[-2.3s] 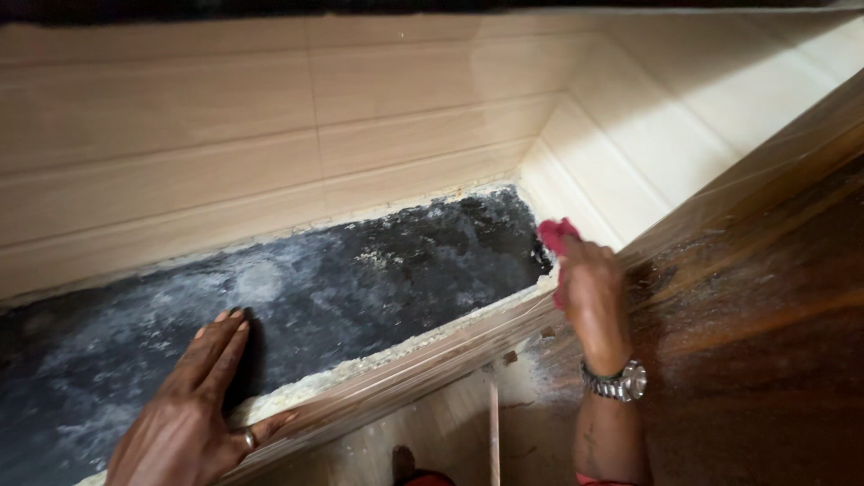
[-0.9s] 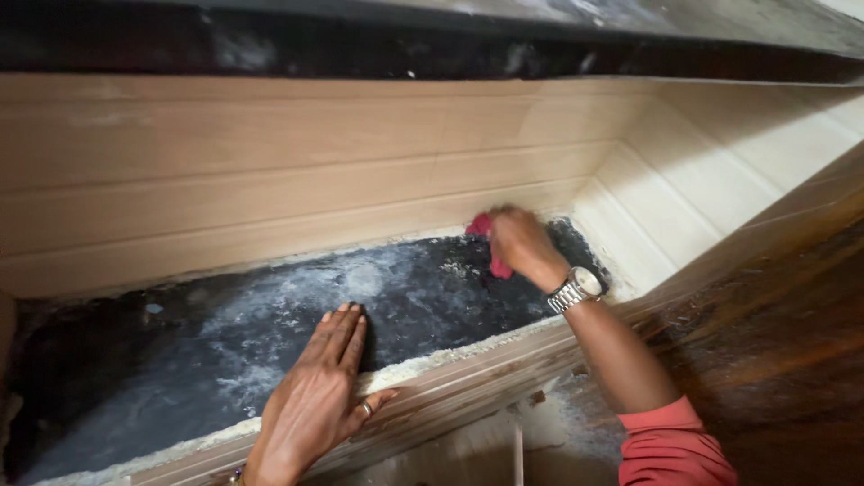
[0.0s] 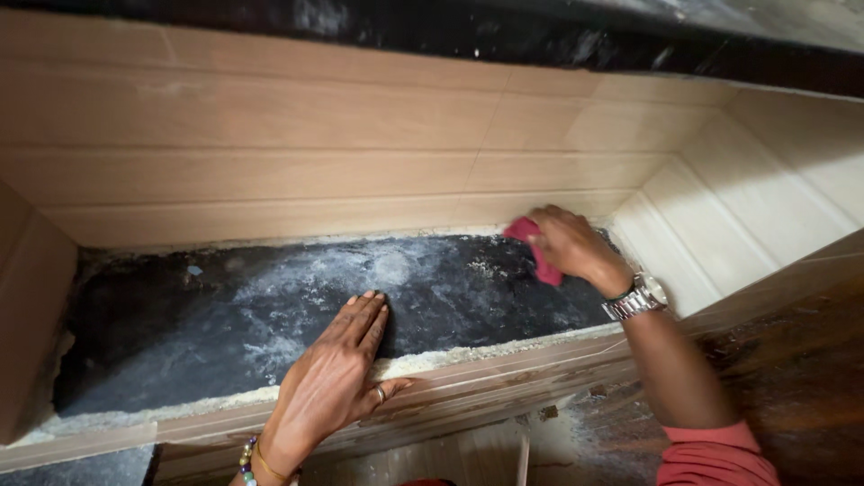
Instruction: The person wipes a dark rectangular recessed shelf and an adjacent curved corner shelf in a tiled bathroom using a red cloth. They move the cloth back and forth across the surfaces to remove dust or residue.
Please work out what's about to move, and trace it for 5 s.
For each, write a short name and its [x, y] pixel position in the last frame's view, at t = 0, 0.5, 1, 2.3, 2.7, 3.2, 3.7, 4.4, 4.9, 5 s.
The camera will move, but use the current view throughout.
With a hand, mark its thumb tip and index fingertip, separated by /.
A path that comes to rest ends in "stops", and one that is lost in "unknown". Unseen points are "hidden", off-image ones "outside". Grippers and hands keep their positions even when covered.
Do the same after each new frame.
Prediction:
red cloth: [532, 243] [429, 299] [355, 327] [389, 232] [307, 331] [332, 344] [475, 302] [593, 289] [380, 308] [441, 239]
left hand: [409, 380]/[378, 300] [402, 385]/[358, 294] [348, 391]/[267, 317] [342, 397]/[258, 329] [340, 397]/[260, 329] [339, 387]/[266, 324] [332, 386]/[262, 325] [328, 384]/[263, 325] [334, 397]/[255, 331] [335, 399]/[256, 332]
right hand: [528, 237]/[520, 220] [448, 311]/[439, 301] [381, 349]/[372, 329] [393, 236]/[381, 218] [320, 328]/[295, 310] [376, 367]/[344, 341] [510, 333]/[474, 307] [614, 318]/[602, 296] [429, 312]/[403, 294] [479, 257]/[466, 247]

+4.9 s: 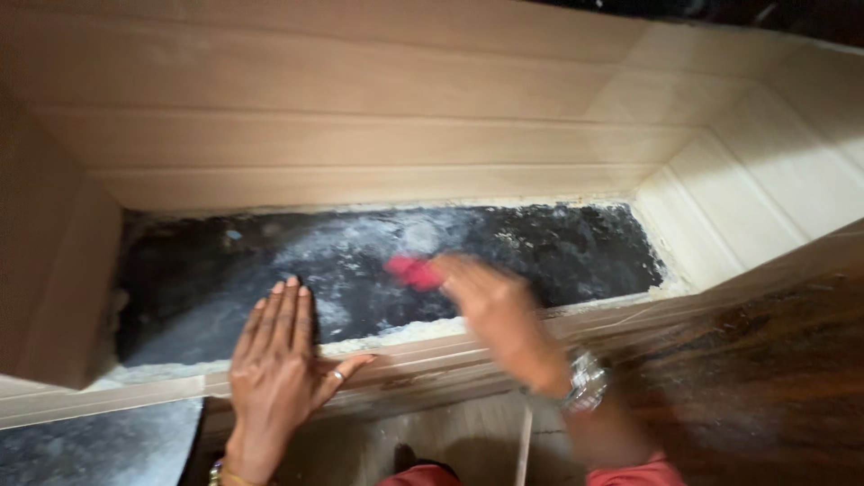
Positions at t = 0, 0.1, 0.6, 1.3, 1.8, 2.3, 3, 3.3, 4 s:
red cloth: [413, 273] [469, 211] [388, 217] [349, 276] [342, 279] [310, 287] [246, 324] [213, 254] [140, 337]
left hand: [369, 352]/[298, 289] [370, 354]/[299, 289] [375, 361]/[303, 294] [379, 362]/[304, 295] [301, 391]/[235, 356] [201, 451]/[180, 428] [278, 401]/[237, 369] [275, 400]/[236, 375] [277, 419]/[223, 396]
right hand: [459, 278]/[435, 260] [506, 229]/[493, 220] [410, 222]/[395, 210] [355, 278]/[342, 263] [366, 298]/[337, 280] [352, 318]/[309, 308] [284, 319]/[249, 320] [246, 268]/[206, 266] [146, 348]/[120, 346]

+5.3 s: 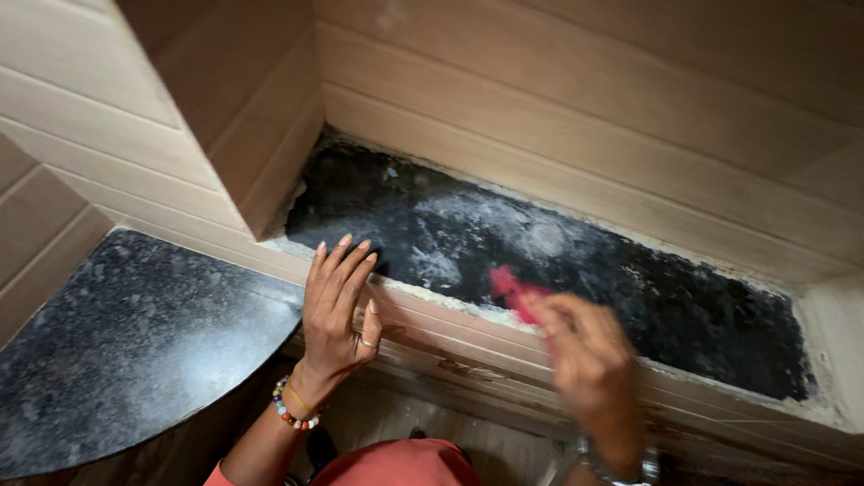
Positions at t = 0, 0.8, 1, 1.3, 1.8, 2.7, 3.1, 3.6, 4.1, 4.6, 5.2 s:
red cloth: [520, 296] [526, 309] [486, 314] [412, 304] [295, 283] [173, 367] [173, 352] [271, 322] [139, 454] [189, 414] [221, 373]
left hand: [370, 299]/[371, 254] [382, 297]/[380, 262] [385, 310]/[380, 266] [350, 362]/[344, 325] [128, 395]/[109, 381] [54, 387]/[50, 371] [63, 376]/[57, 360] [69, 371]/[65, 356] outside/[3, 396] outside outside
right hand: [545, 317]/[532, 295] [541, 344]/[521, 314] [505, 347]/[488, 322] [435, 328]/[414, 311] [311, 304]/[299, 279] [244, 359]/[180, 361] [205, 387]/[173, 372] [311, 348]/[270, 340] [188, 463]/[161, 466] [221, 430]/[185, 438] [242, 374]/[233, 337]

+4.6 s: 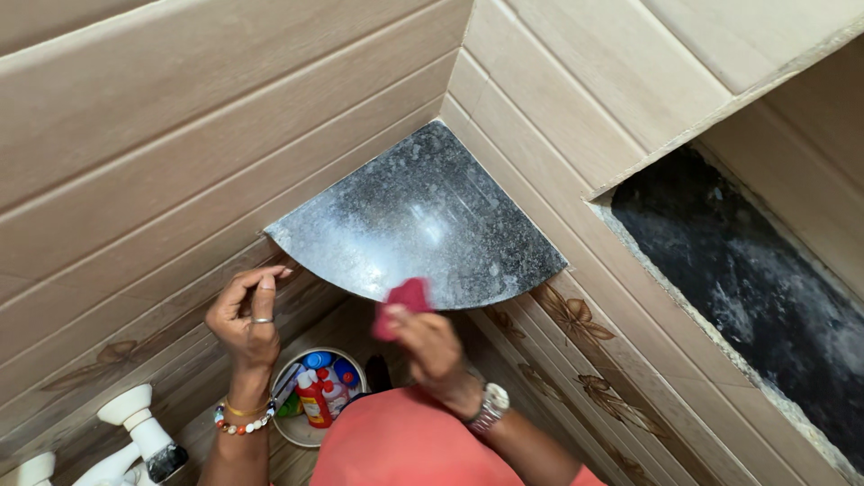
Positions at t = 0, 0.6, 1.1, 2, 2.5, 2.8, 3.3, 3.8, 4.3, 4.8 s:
red cloth: [402, 305] [451, 291] [442, 299] [454, 310] [530, 321] [488, 313] [515, 316] [506, 313] [464, 284] [520, 281]
left hand: [266, 276]/[277, 268] [262, 279]/[272, 273] [327, 284]/[335, 280] [334, 289]/[338, 286] [356, 293]/[358, 290] [364, 294]/[367, 290] [371, 299]/[373, 295] [375, 303]/[377, 299] [332, 298]/[336, 298] [275, 311]/[279, 309]
right hand: [415, 332]/[397, 323] [473, 304]/[467, 266] [460, 300]/[464, 278] [476, 305]/[479, 290] [539, 333]/[549, 318] [504, 303]/[512, 300] [530, 318]/[540, 312] [513, 313]/[525, 313] [452, 307]/[449, 279] [516, 313]/[512, 286]

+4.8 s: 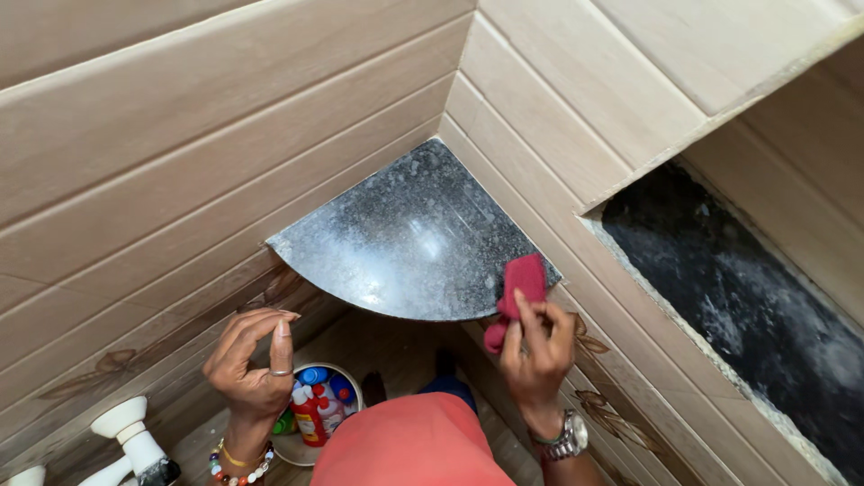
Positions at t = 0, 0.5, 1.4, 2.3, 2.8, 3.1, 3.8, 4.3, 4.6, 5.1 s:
red cloth: [520, 290] [405, 299] [352, 268] [367, 192] [393, 186] [279, 250] [306, 265] [408, 184] [422, 172] [282, 245]
left hand: [283, 316]/[286, 313] [303, 292]/[302, 277] [297, 293]/[287, 264] [317, 299]/[294, 259] [281, 324]/[262, 285] [260, 324]/[242, 288] [268, 313]/[254, 278] [276, 303]/[274, 268] [300, 299]/[288, 262] [255, 283]/[241, 267]
right hand: [516, 322]/[512, 294] [418, 330]/[417, 299] [394, 293]/[366, 273] [382, 228]/[356, 201] [416, 208]/[385, 179] [323, 277]/[282, 254] [337, 312]/[307, 277] [429, 204]/[420, 186] [425, 196]/[422, 170] [308, 269]/[282, 241]

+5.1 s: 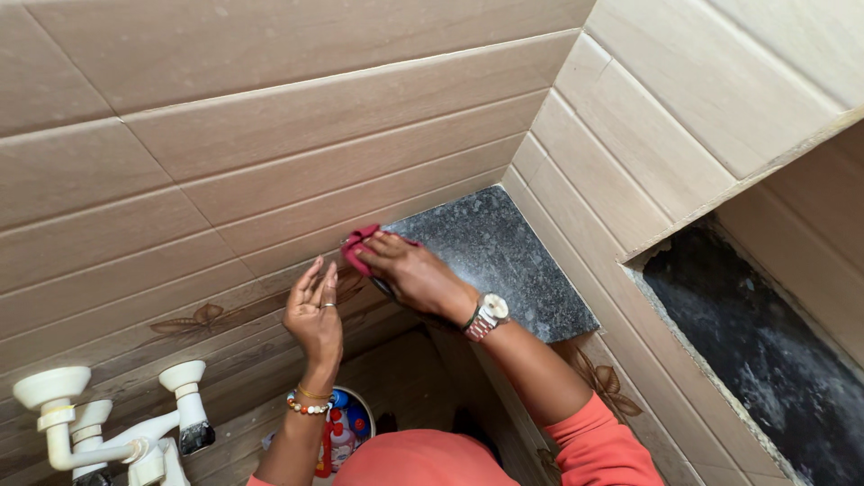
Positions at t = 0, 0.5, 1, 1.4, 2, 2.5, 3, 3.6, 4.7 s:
red cloth: [360, 248] [362, 250] [350, 252] [459, 216] [485, 192] [484, 194] [523, 244] [554, 291] [488, 192]
left hand: [330, 279]/[319, 265] [317, 281]/[322, 266] [353, 277]/[342, 254] [414, 298]/[408, 265] [426, 301]/[420, 269] [424, 302]/[417, 269] [421, 300]/[415, 266] stops
right hand: [378, 272]/[360, 245] [381, 282]/[350, 257] [377, 280]/[357, 253] [467, 234]/[461, 214] [486, 206]/[488, 202] [491, 211]/[490, 196] [537, 278]/[531, 241] [560, 324]/[561, 294] [473, 220]/[490, 187]

